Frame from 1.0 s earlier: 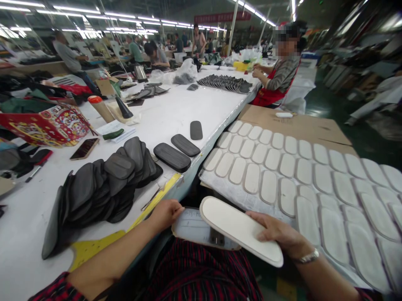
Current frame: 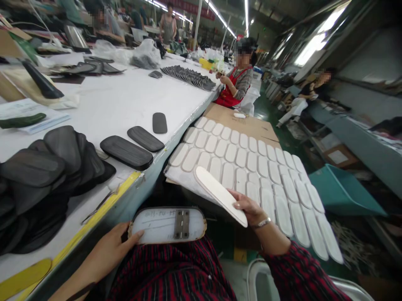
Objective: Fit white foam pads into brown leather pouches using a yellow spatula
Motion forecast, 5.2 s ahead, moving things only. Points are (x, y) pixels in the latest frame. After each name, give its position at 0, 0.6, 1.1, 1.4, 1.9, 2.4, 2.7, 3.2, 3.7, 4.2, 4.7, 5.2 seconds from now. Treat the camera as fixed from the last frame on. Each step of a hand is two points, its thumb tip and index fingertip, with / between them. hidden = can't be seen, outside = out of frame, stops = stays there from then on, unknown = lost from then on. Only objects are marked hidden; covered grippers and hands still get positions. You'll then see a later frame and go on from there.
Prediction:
white oval foam pad: (220, 196) (177, 229) (172, 225) (171, 225) (172, 226) (168, 225) (168, 225) (168, 227) (169, 227) (168, 223) stops
left hand: (141, 232)/(137, 227) (129, 235)/(137, 223) (141, 224)/(141, 219) (139, 225)/(140, 220) (147, 236)/(166, 223) (170, 263)/(186, 223) (165, 262)/(186, 224) (162, 270)/(186, 228) (158, 268)/(185, 227) (187, 270)/(186, 247) (193, 269)/(185, 252) (194, 262)/(187, 247)
right hand: (234, 207)/(218, 194) (194, 231)/(183, 222) (187, 225)/(178, 218) (185, 226)/(177, 219) (186, 226)/(183, 218) (205, 218)/(205, 223) (210, 208)/(209, 209) (209, 220)/(208, 227) (211, 223)/(207, 228) (203, 229)/(208, 232) (210, 225)/(209, 232) (208, 222)/(206, 230)

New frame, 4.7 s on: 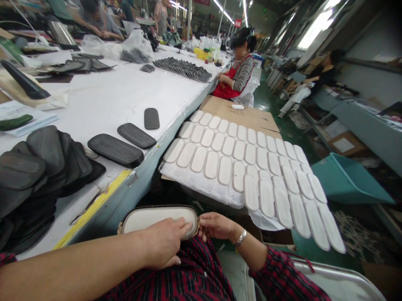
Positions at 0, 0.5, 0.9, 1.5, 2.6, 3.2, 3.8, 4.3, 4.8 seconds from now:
white oval foam pad: (160, 221) (160, 218) (157, 216) (160, 223) (156, 221) (159, 222) (149, 221) (154, 221) (157, 223)
brown leather pouch on oval form: (160, 224) (159, 221) (156, 220) (160, 227) (156, 224) (158, 224) (150, 223) (154, 224) (156, 227)
left hand: (182, 265)/(176, 248) (183, 259)/(178, 244) (183, 256)/(179, 239) (116, 220)/(122, 214) (143, 208)/(148, 193) (155, 211)/(168, 207) (135, 208)/(148, 206) (148, 250)/(159, 230) (161, 247)/(167, 239)
right hand: (201, 221)/(201, 227) (201, 217)/(201, 225) (193, 214)/(197, 222) (190, 216)/(197, 224) (192, 209)/(195, 204) (182, 206)/(181, 208) (158, 220)/(153, 206) (175, 240)/(173, 226) (185, 239)/(183, 241)

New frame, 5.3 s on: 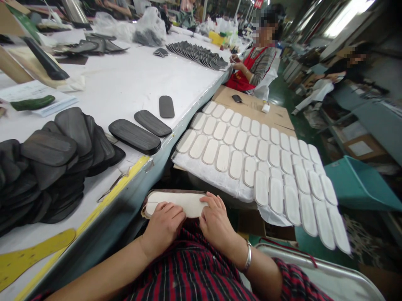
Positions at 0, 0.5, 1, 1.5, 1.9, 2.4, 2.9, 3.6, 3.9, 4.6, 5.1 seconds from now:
white oval foam pad: (178, 204) (174, 208) (176, 205) (176, 205) (182, 209) (173, 216) (179, 214) (175, 204) (176, 205) (177, 207) (175, 204)
brown leather pouch on oval form: (177, 207) (174, 210) (176, 207) (176, 208) (182, 211) (171, 221) (180, 217) (174, 207) (175, 207) (176, 210) (175, 207)
yellow spatula: (35, 255) (35, 255) (35, 255) (35, 255) (35, 255) (35, 255) (142, 233) (216, 200) (214, 201) (215, 213) (213, 205)
left hand: (184, 218)/(185, 219) (155, 223)/(156, 209) (154, 216)/(154, 205) (198, 226)/(200, 192) (189, 227)/(188, 195) (114, 249)/(98, 210) unknown
right hand: (203, 216)/(200, 217) (174, 226)/(175, 221) (169, 219)/(171, 219) (211, 194)/(204, 190) (197, 217)/(194, 196) (185, 223)/(181, 200) (153, 237)/(145, 249) (210, 187)/(213, 194) (208, 188)/(211, 194) (214, 200)/(215, 207) (216, 194)/(216, 201)

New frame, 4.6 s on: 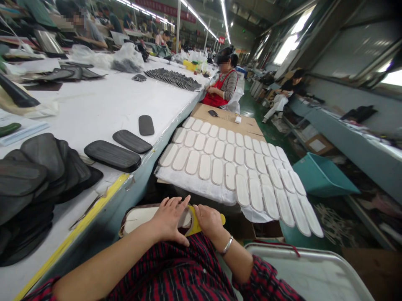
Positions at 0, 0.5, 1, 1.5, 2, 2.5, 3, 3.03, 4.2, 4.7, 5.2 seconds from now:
white oval foam pad: (158, 219) (157, 216) (158, 220) (157, 217) (162, 221) (166, 226) (161, 223) (161, 223) (162, 221) (168, 223) (163, 217)
brown leather pouch on oval form: (157, 222) (156, 220) (157, 223) (157, 221) (163, 224) (168, 230) (164, 226) (164, 226) (166, 223) (170, 225) (163, 218)
yellow spatula: (200, 221) (197, 214) (200, 223) (197, 220) (162, 199) (151, 207) (181, 212) (184, 215) (111, 275) (128, 268) (169, 271)
left hand: (185, 246)/(188, 197) (183, 231)/(186, 193) (182, 246)/(184, 197) (183, 237)/(183, 193) (108, 217)/(127, 207) (121, 217)/(134, 211) (125, 216)/(138, 209) (126, 217)/(138, 210) (119, 210)/(138, 209) (138, 211)/(142, 214) (134, 218)/(139, 206)
right hand: (196, 207)/(198, 215) (197, 201)/(198, 208) (198, 212)/(199, 219) (197, 208)/(198, 216) (145, 195)/(156, 196) (129, 211)/(140, 207) (176, 206)/(179, 209) (180, 210)/(182, 213) (113, 255)/(116, 259) (127, 251)/(127, 253) (167, 261)/(165, 257)

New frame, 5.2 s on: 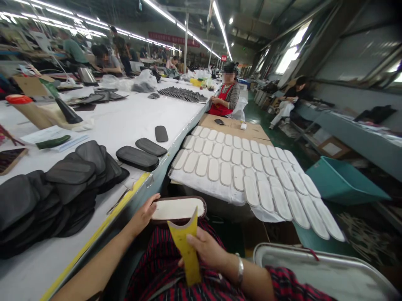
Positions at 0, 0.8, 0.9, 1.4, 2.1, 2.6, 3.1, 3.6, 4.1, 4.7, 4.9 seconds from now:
yellow spatula: (187, 247) (167, 242) (154, 251) (108, 218) (111, 206) stops
dark brown oval leather piece: hidden hidden hidden hidden hidden hidden outside (175, 208) (177, 206) stops
left hand: (157, 203)/(160, 197) (153, 214)/(153, 201) (135, 223)/(138, 210) (106, 203)/(106, 204) (120, 192)/(130, 187) (105, 171)/(95, 163) (34, 160)/(30, 159) (149, 206)/(152, 209) (150, 204)/(145, 217) (153, 204)/(146, 216) (153, 204)/(146, 216)
right hand: (187, 233)/(184, 235) (163, 231)/(162, 246) (151, 236)/(150, 249) (132, 264)/(128, 253) (167, 167)/(164, 163) (146, 168)/(146, 163) (133, 162)/(136, 141) (194, 206)/(190, 205) (192, 198)/(191, 202) (193, 198)/(194, 206) (193, 197)/(194, 204)

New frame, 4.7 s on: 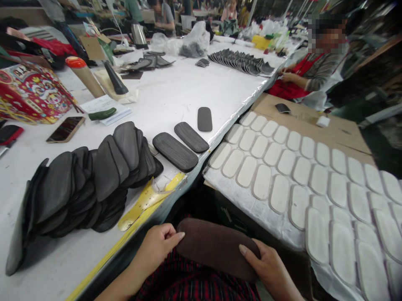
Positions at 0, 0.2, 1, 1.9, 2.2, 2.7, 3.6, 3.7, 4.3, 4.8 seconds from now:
dark brown oval leather piece: (217, 248) (217, 247) (218, 249) (218, 247) (220, 245) (221, 247) (225, 247) (226, 249) (216, 245) (217, 247)
left hand: (184, 232)/(173, 245) (184, 231)/(174, 245) (184, 230)/(174, 245) (183, 229)/(173, 243) (203, 255)/(204, 238) (211, 268)/(211, 245) (218, 274)/(226, 247) (221, 276)/(227, 248) (245, 273)/(245, 255) (236, 268)/(243, 248)
right hand: (240, 246)/(238, 253) (241, 245)/(239, 252) (241, 246)/(237, 247) (241, 244)/(239, 249) (242, 245)/(237, 244) (245, 250)/(238, 242) (248, 254)/(240, 239) (249, 258)/(244, 246) (259, 258)/(260, 270) (258, 257)/(258, 267)

